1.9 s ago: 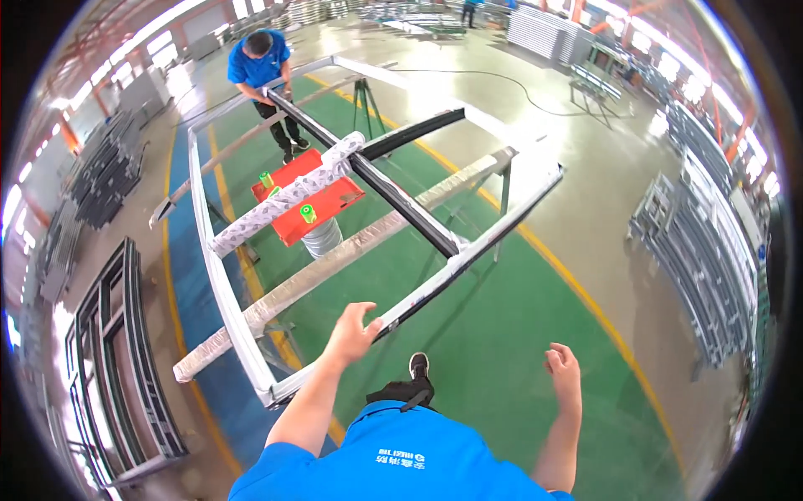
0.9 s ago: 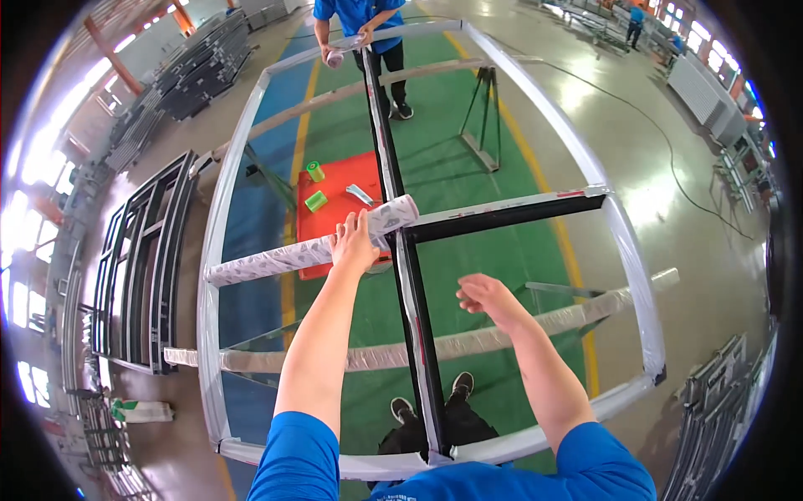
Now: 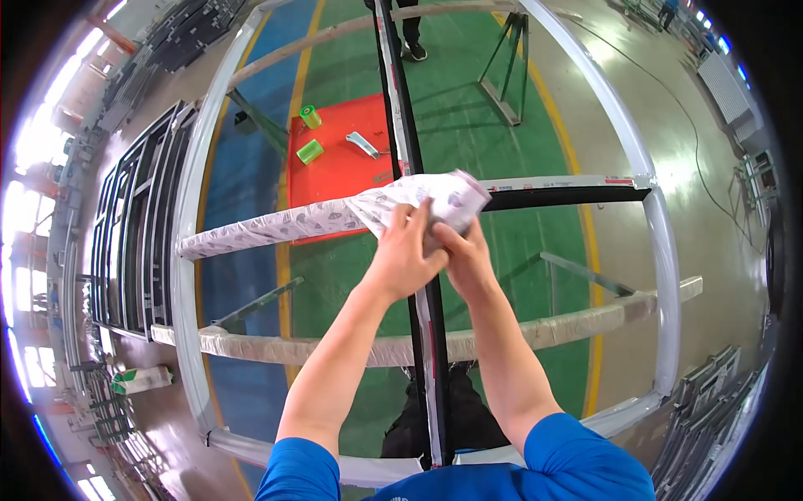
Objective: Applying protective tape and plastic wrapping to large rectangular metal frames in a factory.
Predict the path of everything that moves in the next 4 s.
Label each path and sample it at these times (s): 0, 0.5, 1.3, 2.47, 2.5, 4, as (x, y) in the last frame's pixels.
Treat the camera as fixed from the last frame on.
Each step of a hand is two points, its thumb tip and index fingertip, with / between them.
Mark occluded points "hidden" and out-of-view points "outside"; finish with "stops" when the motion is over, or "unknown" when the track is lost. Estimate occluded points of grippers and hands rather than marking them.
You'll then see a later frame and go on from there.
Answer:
roll of patterned white wrapping: (452, 210) (458, 253) (359, 274) (443, 148) (442, 147) (376, 251)
left hand: (445, 252)/(422, 204) (422, 248)/(422, 241) (357, 264)/(367, 265) (419, 194)/(435, 187) (421, 194)/(436, 186) (379, 245)/(392, 236)
right hand: (446, 224)/(445, 206) (456, 231)/(448, 231) (434, 261)/(439, 259) (451, 172)/(440, 132) (455, 171)/(445, 132) (434, 186)/(436, 183)

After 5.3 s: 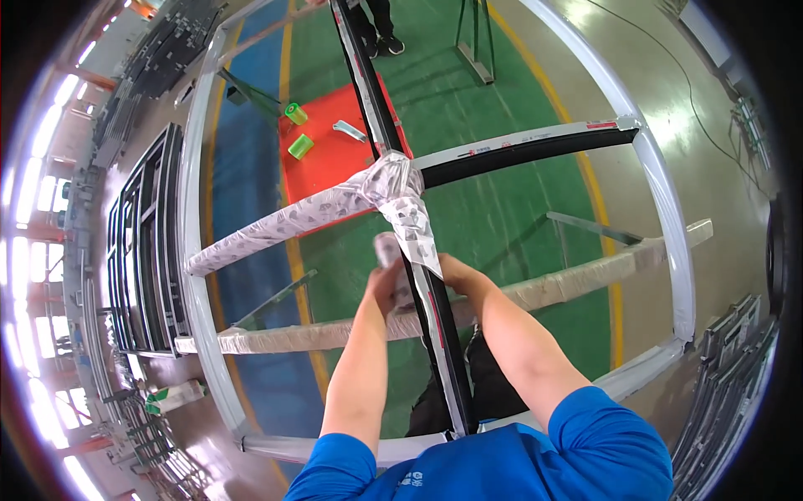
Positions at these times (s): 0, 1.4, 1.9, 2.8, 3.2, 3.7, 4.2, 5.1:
roll of patterned white wrapping: (393, 267) (432, 273) (406, 259) (501, 301) (506, 308) (456, 325) (410, 339) (421, 359)
left hand: (402, 258)/(405, 261) (413, 241)/(423, 238) (377, 234)/(395, 228) (420, 350)/(436, 351) (432, 352)/(461, 358) (432, 355)/(455, 362) (442, 369)/(460, 368) (424, 386)/(409, 352)
right hand: (420, 269)/(418, 259) (440, 250)/(435, 245) (416, 277)/(405, 273) (489, 297)/(491, 265) (495, 302)/(500, 278) (438, 307)/(429, 301) (420, 323)/(394, 341) (479, 335)/(471, 339)

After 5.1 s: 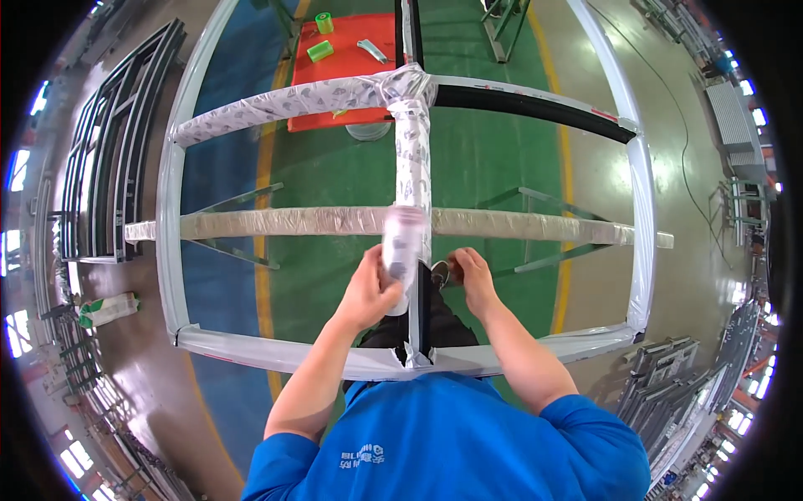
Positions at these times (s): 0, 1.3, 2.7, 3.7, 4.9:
roll of patterned white wrapping: (399, 257) (473, 307) (461, 295) (414, 341) (566, 345)
left hand: (399, 284)/(386, 249) (442, 324)/(434, 300) (390, 298)/(394, 296) (413, 372)/(391, 339) (424, 297)/(393, 287)
right hand: (452, 254)/(441, 258) (465, 299)/(463, 282) (451, 294)/(454, 272) (425, 336)/(416, 329) (546, 367)/(548, 328)

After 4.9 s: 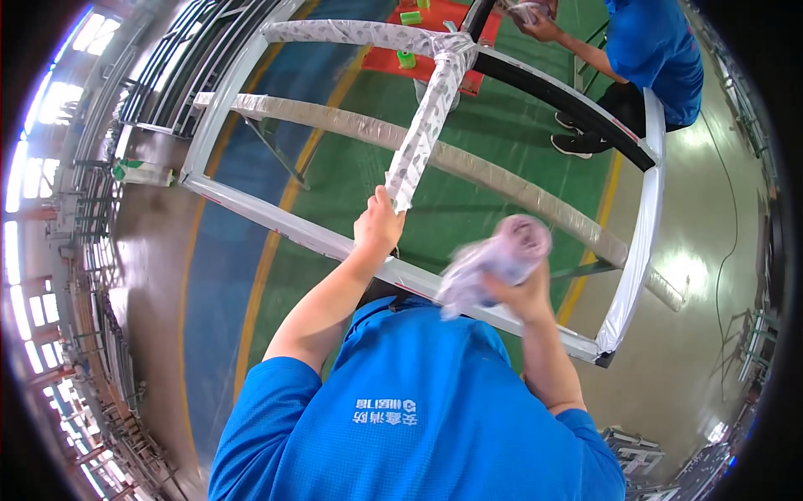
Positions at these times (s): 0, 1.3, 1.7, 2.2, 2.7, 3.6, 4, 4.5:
roll of patterned white wrapping: (504, 257) (351, 74) (369, 60) stops
green tape roll: (406, 58) (406, 58) (406, 58) (404, 69) (402, 82) (372, 193) (399, 232) (441, 251)
left hand: (403, 212)/(380, 194) (354, 81)/(341, 76) (402, 57)/(398, 43) (418, 72)/(415, 64) (397, 77)/(394, 84) (339, 170)/(341, 179) (338, 190)/(336, 200) (385, 221)/(386, 224)
right hand: (480, 286)/(494, 244) (393, 167)/(423, 156) (408, 188)/(437, 180) (412, 190)/(441, 181) (415, 181)/(441, 172) (359, 212)/(381, 164) (393, 252)/(400, 198) (447, 262)/(445, 229)

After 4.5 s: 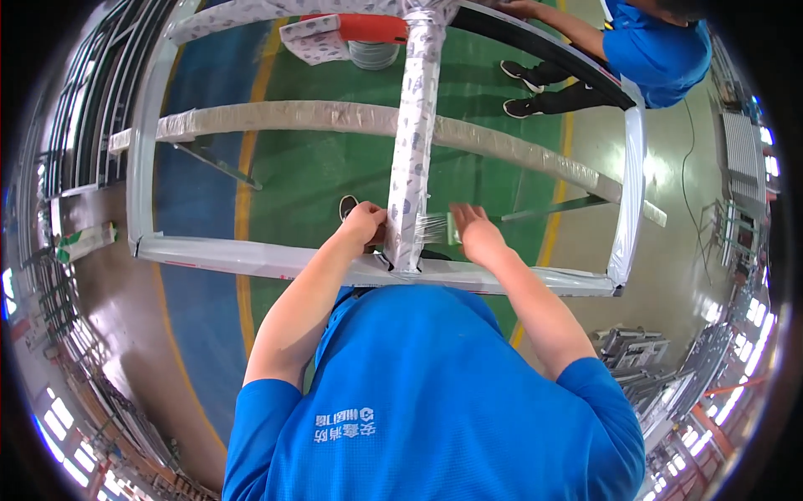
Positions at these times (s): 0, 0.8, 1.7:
left hand: (386, 211)/(386, 213) (365, 180)/(360, 188) (369, 213)/(380, 222)
right hand: (465, 239)/(455, 205) (385, 220)/(373, 210) (384, 218)/(371, 214)

